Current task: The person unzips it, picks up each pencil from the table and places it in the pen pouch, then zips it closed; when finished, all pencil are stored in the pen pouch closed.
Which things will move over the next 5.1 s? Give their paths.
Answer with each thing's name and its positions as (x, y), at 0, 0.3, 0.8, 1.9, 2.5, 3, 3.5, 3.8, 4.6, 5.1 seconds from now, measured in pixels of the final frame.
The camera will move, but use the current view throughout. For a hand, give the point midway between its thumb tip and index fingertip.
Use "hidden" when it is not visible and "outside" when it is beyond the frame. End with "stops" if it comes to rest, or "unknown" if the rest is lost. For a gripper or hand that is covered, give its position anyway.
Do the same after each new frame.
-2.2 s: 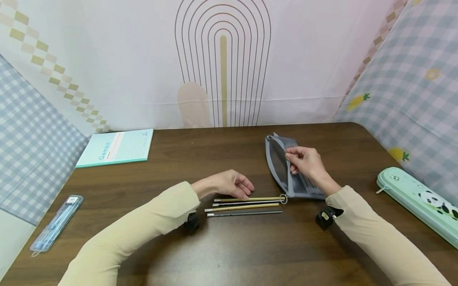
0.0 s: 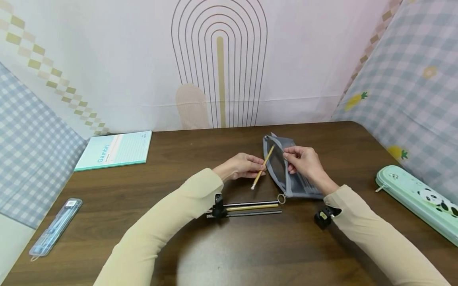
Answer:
yellow pencil: (263, 168) (269, 164) (277, 166) hidden hidden hidden hidden hidden hidden hidden
black pencil: (244, 204) (244, 204) (244, 204) (244, 204) (244, 204) (243, 203) (239, 191) (246, 179) (272, 165) (277, 167)
left hand: (267, 166) (274, 162) (281, 161) (257, 188) (248, 205) (245, 206) (241, 193) (251, 180) (276, 161) (281, 161)

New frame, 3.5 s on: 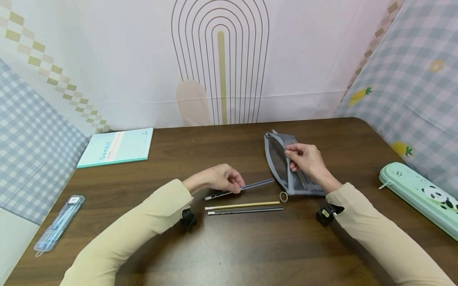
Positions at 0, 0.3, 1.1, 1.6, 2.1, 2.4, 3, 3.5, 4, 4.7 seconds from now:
black pencil: (240, 189) (248, 177) (274, 163) (279, 164) hidden hidden hidden hidden hidden hidden
left hand: (243, 191) (253, 177) (278, 158) (282, 158) (283, 157) (282, 159) (256, 194) (251, 204) (250, 207) (245, 209)

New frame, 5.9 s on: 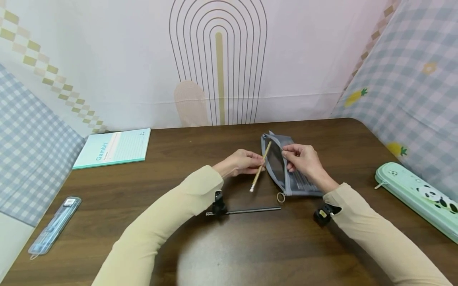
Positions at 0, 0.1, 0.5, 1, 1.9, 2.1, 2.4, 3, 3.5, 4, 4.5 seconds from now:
yellow pencil: (261, 166) (265, 164) (275, 163) (277, 165) hidden hidden hidden hidden hidden hidden hidden
dark gray pencil: (243, 211) (243, 211) (243, 211) (243, 211) (243, 211) (243, 211) (243, 211) (243, 211) (243, 210) (237, 206) (244, 181)
left hand: (266, 162) (269, 159) (277, 156) (280, 158) (278, 159) (271, 169) (252, 191) (245, 210) (241, 210) (237, 207) (246, 181)

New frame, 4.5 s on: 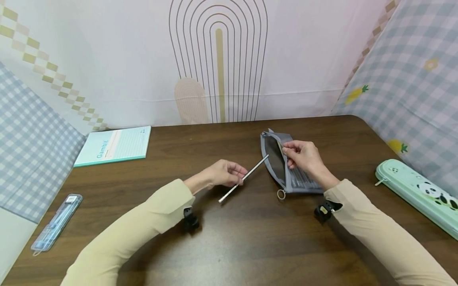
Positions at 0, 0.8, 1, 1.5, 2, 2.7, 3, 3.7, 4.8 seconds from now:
gray mesh zipper pouch: (291, 163) (290, 163) (290, 163) (290, 163) (290, 163) (282, 167) (280, 168) (272, 160) (250, 150)
dark gray pencil: (244, 178) (276, 161) (279, 163) (280, 161) hidden hidden hidden hidden hidden
left hand: (247, 179) (279, 157) (281, 159) (282, 159) (281, 158) (246, 142) (248, 148) (239, 150) (218, 149)
right hand: (284, 148) (283, 148) (283, 148) (283, 149) (284, 149) (279, 159) (277, 164) (287, 161) (288, 156)

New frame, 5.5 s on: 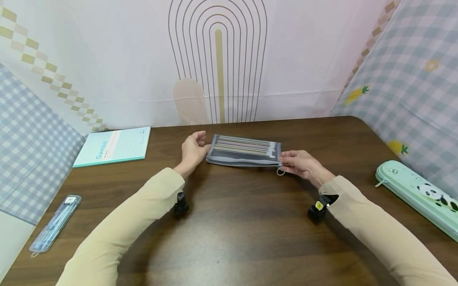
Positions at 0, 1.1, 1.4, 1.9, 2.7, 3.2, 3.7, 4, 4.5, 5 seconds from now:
left hand: (212, 141) (282, 177) (281, 176) (276, 170) (262, 166) (235, 162) (215, 162) (207, 162) (207, 167) (206, 171)

